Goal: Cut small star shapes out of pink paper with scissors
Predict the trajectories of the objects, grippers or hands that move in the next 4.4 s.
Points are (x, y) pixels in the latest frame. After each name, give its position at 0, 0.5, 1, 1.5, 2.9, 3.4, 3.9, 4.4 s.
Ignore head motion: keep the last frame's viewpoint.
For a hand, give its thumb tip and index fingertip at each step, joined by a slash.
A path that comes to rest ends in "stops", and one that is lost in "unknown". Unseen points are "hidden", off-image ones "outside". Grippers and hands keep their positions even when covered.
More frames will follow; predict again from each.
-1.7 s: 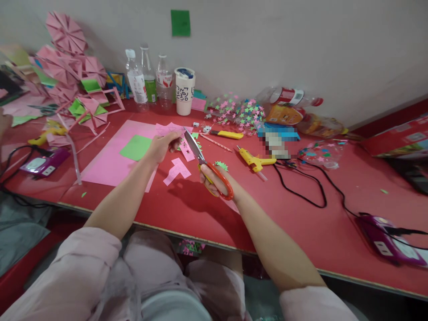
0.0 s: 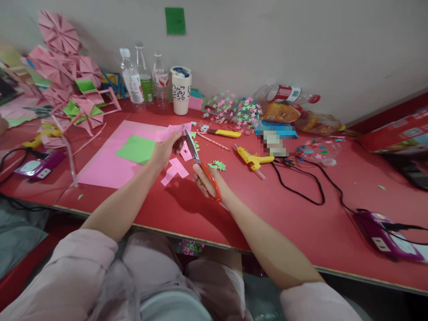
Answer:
notched strip of pink paper: (173, 131) (172, 131) (171, 131) (169, 116) (172, 119) (172, 115) (180, 113) (183, 115)
left hand: (180, 131)/(183, 141) (180, 131)/(181, 140) (177, 131)/(178, 142) (174, 124)/(172, 131) (179, 130)/(175, 135) (177, 128)/(175, 131) stops

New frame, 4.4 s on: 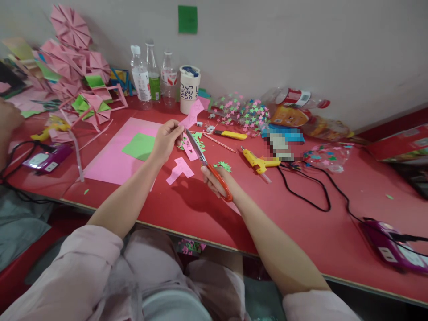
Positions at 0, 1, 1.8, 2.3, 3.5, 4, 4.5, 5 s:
notched strip of pink paper: (192, 115) (194, 117) (193, 116) (186, 111) (187, 115) (194, 120) (196, 124) (200, 131)

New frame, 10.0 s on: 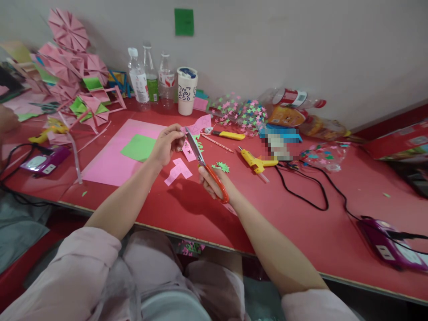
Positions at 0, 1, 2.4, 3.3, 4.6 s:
notched strip of pink paper: (200, 125) (199, 123) (181, 122) stops

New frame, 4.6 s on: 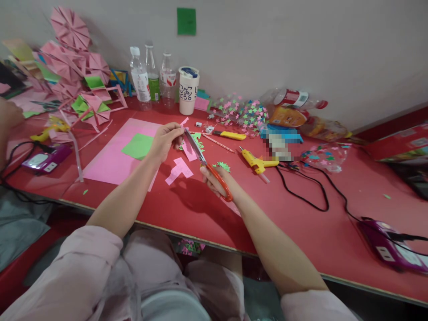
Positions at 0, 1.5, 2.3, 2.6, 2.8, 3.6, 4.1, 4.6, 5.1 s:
red and yellow handled scissors: (205, 163) (205, 162) (205, 162) (205, 162) (205, 162) (205, 162) (204, 163) (212, 159) (230, 150)
notched strip of pink paper: (185, 123) (185, 124) (185, 126) (200, 136) (201, 136) (202, 139) (193, 142) (196, 144) (213, 151)
left hand: (183, 131)/(181, 134) (182, 130)/(182, 135) (183, 130)/(181, 132) (186, 130)/(184, 135) (186, 131)/(184, 136) (186, 134)/(184, 137) (186, 133)/(185, 135) (187, 133)/(184, 136) (199, 143)/(197, 148)
right hand: (196, 166)/(206, 180) (196, 165)/(207, 180) (200, 166)/(205, 181) (199, 165)/(203, 180) (198, 165)/(203, 181) (197, 165)/(203, 180) (195, 165)/(203, 180) (203, 159)/(207, 174) (215, 159)/(223, 165)

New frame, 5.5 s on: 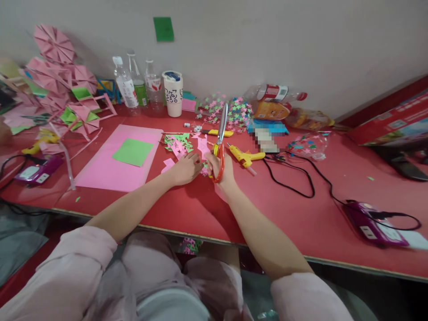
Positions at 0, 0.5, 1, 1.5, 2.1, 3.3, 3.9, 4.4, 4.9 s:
red and yellow handled scissors: (219, 145) (214, 147) (211, 148) (194, 160) stops
notched strip of pink paper: (203, 147) (198, 150) (192, 154) (159, 128) (163, 128) (162, 129) stops
left hand: (201, 168)/(199, 170) (196, 157)/(194, 159) (196, 157)/(194, 160) (169, 129)/(169, 135) (171, 131)/(172, 136) (173, 131)/(174, 136) (171, 131)/(172, 136) stops
right hand: (203, 152)/(212, 159) (199, 155)/(206, 161) (196, 155)/(204, 162) (183, 168)/(199, 176) (184, 166)/(193, 177) (183, 163)/(193, 176) (183, 163)/(194, 176) (184, 163)/(195, 176) (187, 162)/(193, 177)

